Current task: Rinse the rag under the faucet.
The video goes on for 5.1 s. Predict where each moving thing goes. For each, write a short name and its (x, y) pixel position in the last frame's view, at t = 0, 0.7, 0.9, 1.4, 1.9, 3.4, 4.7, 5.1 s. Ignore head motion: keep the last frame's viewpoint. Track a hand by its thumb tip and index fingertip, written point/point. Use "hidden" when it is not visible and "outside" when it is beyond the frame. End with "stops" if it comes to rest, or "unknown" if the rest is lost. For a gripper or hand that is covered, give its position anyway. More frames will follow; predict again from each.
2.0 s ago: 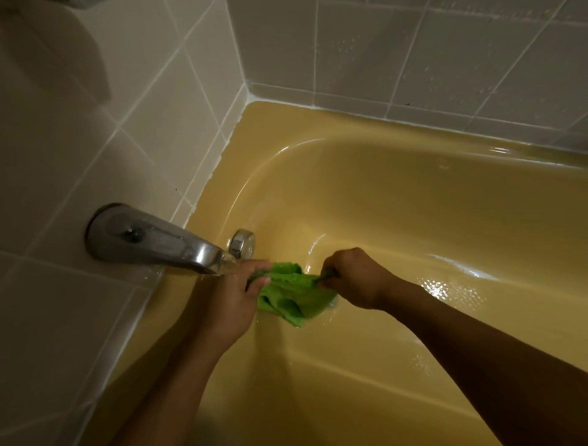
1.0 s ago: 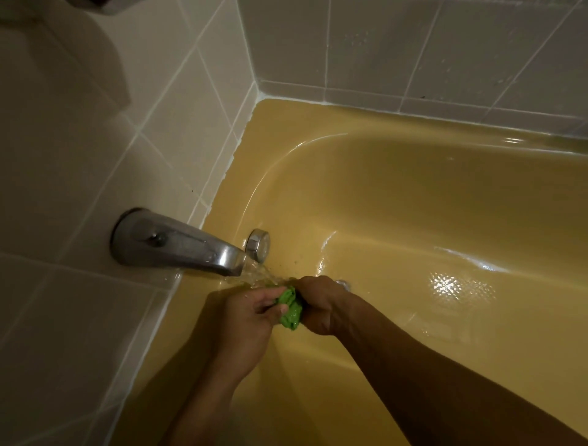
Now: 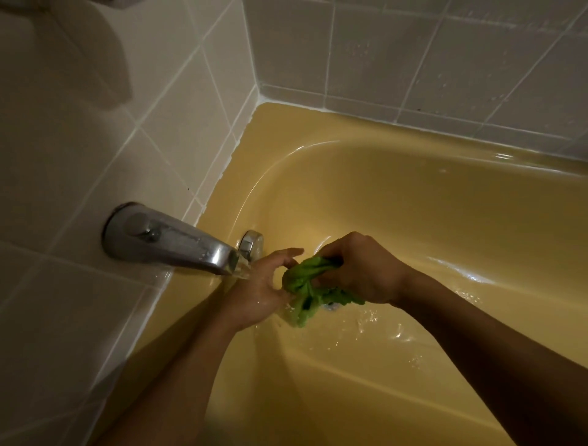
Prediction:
green rag: (310, 287) (314, 272) (305, 275) (276, 283) (297, 260) (278, 299) (273, 298) (271, 298)
left hand: (300, 294)/(303, 265) (295, 283)/(287, 268) (293, 286)/(281, 267) (273, 271)/(281, 262) (268, 250)/(277, 252) (242, 261)/(260, 275) (247, 246)/(255, 254) unknown
right hand: (316, 279)/(310, 271) (360, 267)/(351, 263) (347, 269)/(339, 261) (265, 313)/(274, 258) (309, 263)/(303, 250) (282, 265)/(273, 282) (271, 248)/(262, 270) (273, 259)/(270, 278)

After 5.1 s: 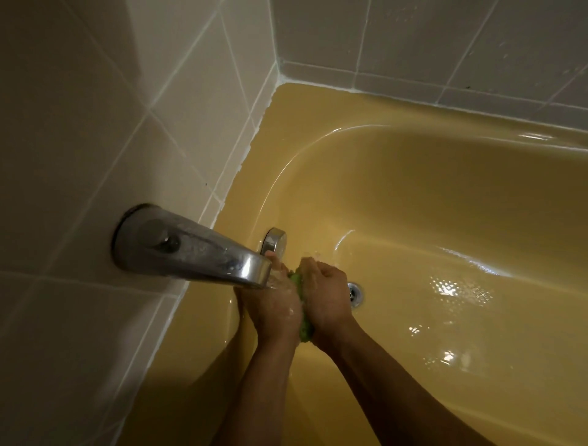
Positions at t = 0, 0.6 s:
green rag: (300, 306) (319, 280)
right hand: (301, 262)/(298, 283) (343, 256)/(335, 247)

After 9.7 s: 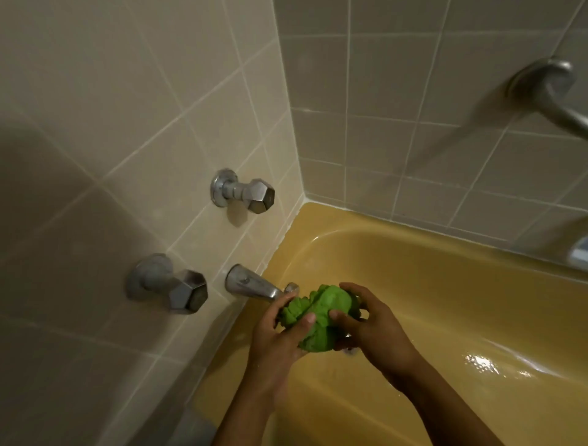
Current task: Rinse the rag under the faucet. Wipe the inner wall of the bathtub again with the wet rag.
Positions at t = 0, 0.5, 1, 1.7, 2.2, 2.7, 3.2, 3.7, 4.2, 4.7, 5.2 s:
green rag: (321, 316) (252, 327) (242, 332) (236, 321) (252, 319) (252, 318) (261, 338) outside outside hidden hidden
left hand: (308, 312)/(299, 297) (243, 324)/(230, 311) (230, 332)/(221, 320) (227, 319)/(219, 307) (244, 317)/(236, 306) (244, 316)/(232, 302) (253, 328)/(243, 309) outside/(333, 389) outside unknown
right hand: (332, 312)/(338, 284) (261, 281)/(273, 239) (250, 210)/(245, 181) (259, 176)/(262, 199) (259, 184)/(260, 190) (248, 199)/(253, 175) (278, 317)/(261, 293) (429, 411)/(455, 423) outside unknown

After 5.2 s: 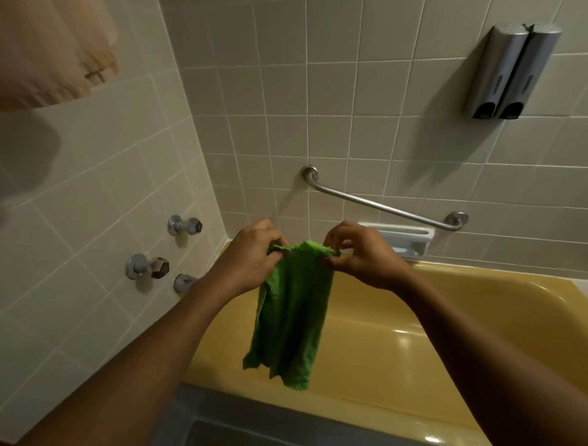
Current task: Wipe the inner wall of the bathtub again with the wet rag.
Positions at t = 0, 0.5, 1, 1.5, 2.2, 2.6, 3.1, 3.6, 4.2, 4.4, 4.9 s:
green rag: (292, 313) (324, 291) (279, 262) (294, 270) (313, 304) (320, 314) (310, 312) (325, 321) (349, 294) (348, 293) (346, 307)
left hand: (284, 248)/(287, 246) (268, 214)/(260, 222) (248, 193)/(243, 195) (226, 200)/(217, 202) (284, 263)/(284, 264) (317, 273)/(318, 273) (320, 271)/(318, 267) (322, 272)/(328, 265) (345, 290)/(345, 277) (334, 289)/(338, 278) (321, 300)/(309, 285)
right hand: (324, 261)/(333, 256) (330, 249)/(336, 241) (360, 258)/(364, 255) (399, 235)/(393, 235) (347, 249)/(353, 257) (334, 270)/(331, 264) (324, 281)/(325, 250) (344, 267)/(340, 249) (368, 241)/(362, 226) (377, 237)/(369, 226) (384, 240)/(376, 230)

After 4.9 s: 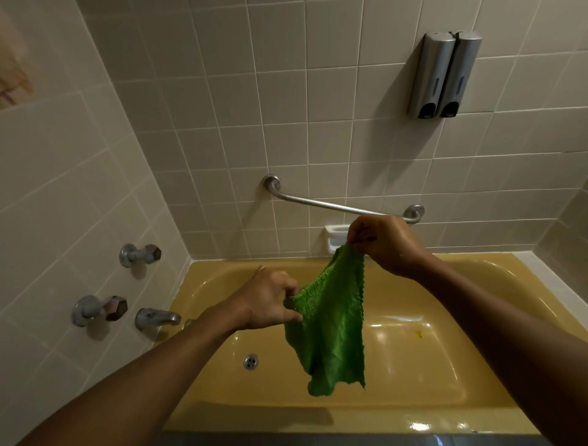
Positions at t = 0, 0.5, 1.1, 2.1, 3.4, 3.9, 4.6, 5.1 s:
green rag: (331, 322) (317, 306) (321, 305) (303, 304) (284, 302) (322, 270) (349, 253) (326, 295)
left hand: (304, 319)/(290, 306) (276, 291)/(274, 280) (275, 284)/(282, 279) (255, 259)/(259, 256) (286, 250)/(292, 244) (284, 292)/(283, 295) (269, 296)/(274, 296) (285, 287)/(288, 289)
right hand: (358, 246)/(350, 239) (365, 244)/(353, 237) (365, 223)/(348, 216) (359, 237)/(357, 234) (291, 227)/(293, 221) (354, 172)/(349, 169) (398, 151)/(397, 148) (364, 248)/(365, 247)

